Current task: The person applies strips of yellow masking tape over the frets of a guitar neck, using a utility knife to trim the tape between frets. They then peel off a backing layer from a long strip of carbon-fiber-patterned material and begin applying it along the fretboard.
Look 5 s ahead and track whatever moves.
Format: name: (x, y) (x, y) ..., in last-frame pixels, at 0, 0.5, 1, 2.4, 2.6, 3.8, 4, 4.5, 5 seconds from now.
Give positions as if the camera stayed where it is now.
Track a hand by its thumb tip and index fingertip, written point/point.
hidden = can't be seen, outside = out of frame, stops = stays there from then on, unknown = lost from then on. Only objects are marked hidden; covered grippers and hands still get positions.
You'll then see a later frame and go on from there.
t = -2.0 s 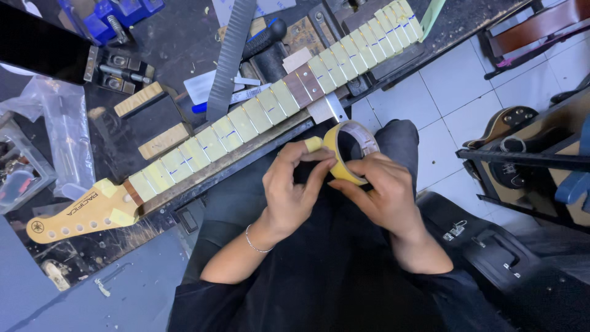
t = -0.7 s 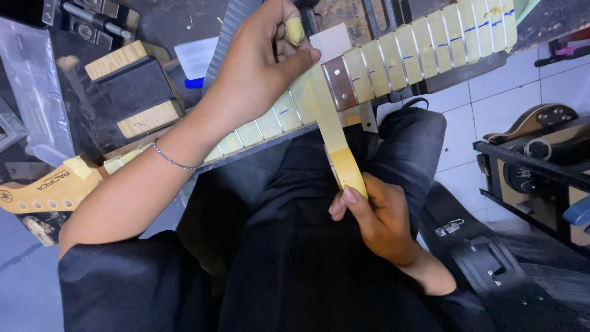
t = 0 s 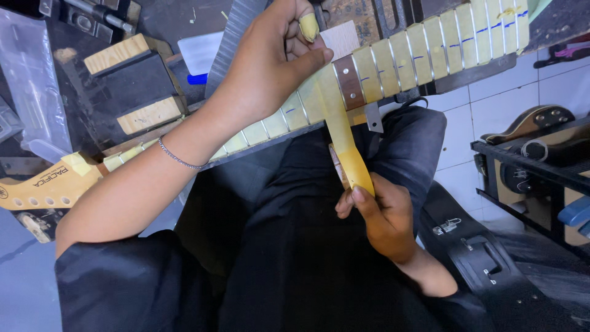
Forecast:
roll of yellow masking tape: (352, 172) (350, 173) (348, 176) (350, 171) (353, 176) (354, 173) (359, 180) (358, 193) (353, 197)
snap-off utility knife blade: (373, 118) (373, 118) (373, 118) (373, 118) (373, 118) (373, 118) (373, 118) (369, 114) (395, 151)
left hand: (331, 53)/(310, 40) (330, 50)/(308, 45) (328, 48)/(306, 47) (322, 72)/(320, 33) (330, 76)/(326, 27) (289, 124)/(326, 104) (347, 177)/(358, 167) (353, 176)/(355, 174) (351, 181)/(353, 178)
right hand: (357, 190)/(345, 201) (359, 191)/(345, 204) (356, 196)/(340, 206) (352, 189)/(337, 195) (352, 192)/(338, 198) (353, 196)/(340, 187) (356, 199)/(351, 203) (372, 126)/(397, 121) (430, 157)/(427, 154)

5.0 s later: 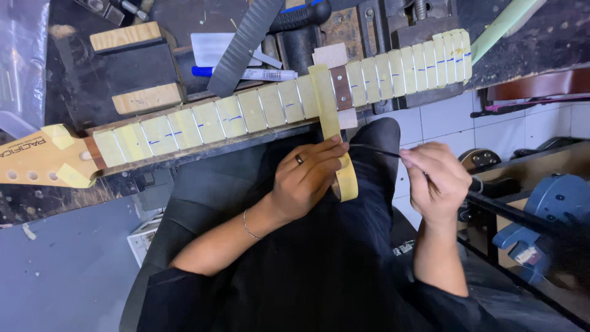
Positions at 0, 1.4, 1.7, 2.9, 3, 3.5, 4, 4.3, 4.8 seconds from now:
roll of yellow masking tape: (345, 179) (349, 193) (346, 200) outside outside outside outside outside outside
snap-off utility knife blade: (376, 150) (371, 133) (366, 121) hidden hidden (359, 116) (359, 116) hidden hidden
strip of yellow masking tape: (325, 101) (324, 94) (324, 94) (322, 90) (322, 93) (324, 94) (326, 92) (329, 92) (331, 80)
left hand: (345, 164)/(345, 163) (335, 165)/(341, 160) (340, 172)/(345, 162) outside outside outside outside outside outside
right hand: (403, 157)/(401, 154) (413, 133)/(402, 135) (378, 135)/(382, 124) (322, 89)/(337, 32) (318, 69)/(328, 31) (318, 70)/(323, 41) (324, 76)/(321, 39) (328, 132)/(309, 47) (328, 105)/(323, 39)

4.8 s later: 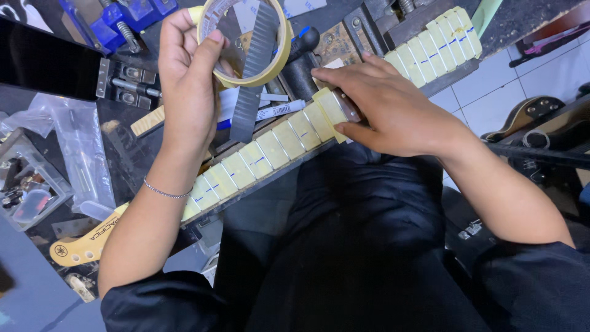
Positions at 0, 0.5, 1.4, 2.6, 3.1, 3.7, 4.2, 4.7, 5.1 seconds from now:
roll of yellow masking tape: (245, 39) (245, 39) (299, 68) (331, 89) (340, 103) (319, 85) (263, 49) (293, 69) (218, 51)
snap-off utility knife blade: hidden hidden (387, 123) (378, 121) (377, 123) (380, 122) (388, 140) (333, 128) (293, 78)
strip of yellow masking tape: (332, 114) (340, 117) (353, 118) (353, 118) (353, 118) (353, 118) (353, 118) (353, 118) (335, 118)
left hand: (215, 33)/(206, 18) (217, 32)/(203, 16) (315, 107)/(323, 108) (343, 133)/(361, 128) (347, 145)/(367, 139) (337, 133)/(354, 117) (291, 81)/(307, 60) (313, 112)/(303, 62) (257, 67)/(224, 30)
right hand: (339, 128)/(317, 72) (331, 110)/(311, 50) (390, 124)/(395, 109) (348, 134)/(342, 153) (352, 132)/(341, 148) (377, 124)/(391, 104) (412, 152)/(412, 150) (351, 140)/(356, 131) (333, 116)/(326, 58)

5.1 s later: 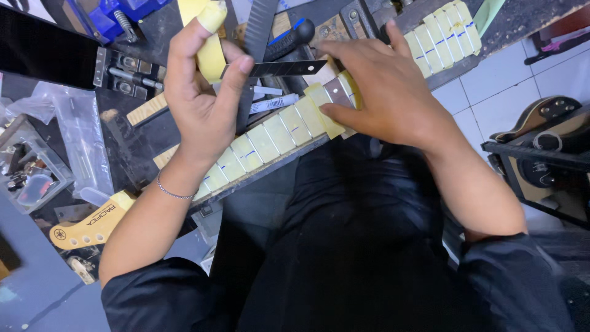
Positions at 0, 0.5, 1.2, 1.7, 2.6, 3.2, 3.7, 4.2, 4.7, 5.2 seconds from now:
roll of yellow masking tape: (205, 39) (202, 39) (218, 37) (265, 39) (284, 56) (285, 60) (286, 61) (286, 60) (287, 61) (278, 50)
snap-off utility knife blade: (281, 68) (278, 65) (293, 75) (310, 90) (333, 115) (330, 112) (324, 109) (325, 108) (324, 107) (341, 131)
left hand: (245, 57)/(210, 17) (241, 54)/(207, 17) (257, 64)/(231, 24) (299, 87)/(291, 64) (309, 86)/(310, 72) (303, 83)/(307, 71) (305, 84)/(305, 69) (306, 84)/(305, 69) (306, 84)/(305, 69) (303, 75)/(298, 54)
right hand: (326, 109)/(320, 49) (337, 137)/(320, 58) (325, 109)/(315, 65) (315, 107)/(306, 74) (338, 132)/(338, 101) (337, 126)/(334, 99) (335, 127)/(332, 100) (334, 126)/(331, 99) (337, 126)/(328, 100) (356, 151)/(346, 122)

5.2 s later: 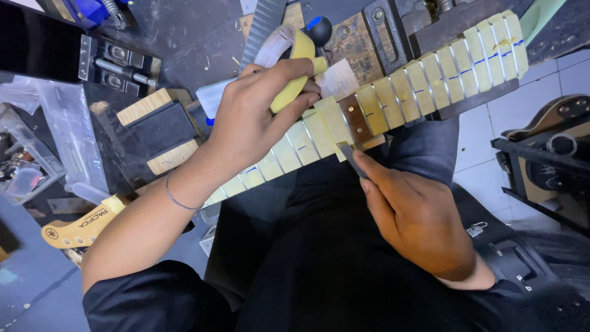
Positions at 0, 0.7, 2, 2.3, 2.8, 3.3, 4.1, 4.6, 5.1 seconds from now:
roll of yellow masking tape: (287, 65) (322, 112) (230, 34) (229, 33) (230, 33) (210, 19) (211, 44) (252, 72) (259, 69)
snap-off utility knife blade: (353, 160) (368, 186) (378, 143) (375, 153) stops
left hand: (314, 93)/(311, 71) (331, 145)/(357, 155) (275, 60)/(276, 50) (276, 57)/(274, 45) (276, 54)/(274, 41) (243, 38)/(248, 38) (235, 44)/(239, 41) (282, 96)/(275, 79) (296, 107)/(285, 90)
right hand: (368, 182)/(360, 153) (381, 212)/(374, 176) (377, 146)/(388, 139) (403, 149)/(402, 127) (341, 115)/(324, 109) (321, 125)/(311, 112) (335, 168)/(311, 111) (306, 134)/(310, 56) (374, 101)/(367, 96)

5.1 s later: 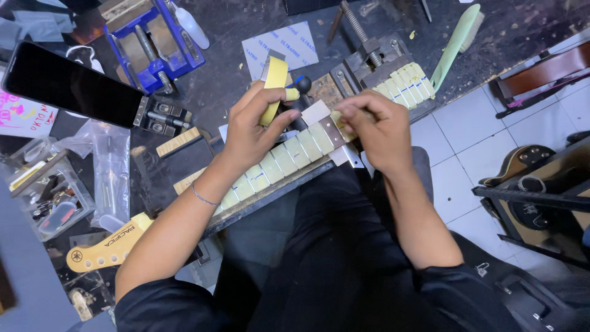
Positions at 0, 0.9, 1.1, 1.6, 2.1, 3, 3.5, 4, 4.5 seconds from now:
roll of yellow masking tape: (272, 87) (271, 85) (272, 86) (273, 89) (267, 91) (315, 123) (319, 124) (318, 153) (300, 153)
left hand: (294, 109)/(287, 98) (283, 104)/(285, 100) (283, 104)/(286, 102) (280, 112)/(280, 89) (280, 113)/(278, 91) (320, 154)/(326, 153) (321, 161)/(330, 154) (304, 139)/(262, 77) (295, 129)/(276, 116)
right hand: (343, 107)/(338, 105) (405, 22)/(418, 25) (411, 35)/(411, 32) (456, 20)/(447, 8) (444, 41)/(431, 40) (422, 47)/(428, 38) (327, 165)/(332, 145) (330, 176)/(326, 176) (295, 185)/(304, 178)

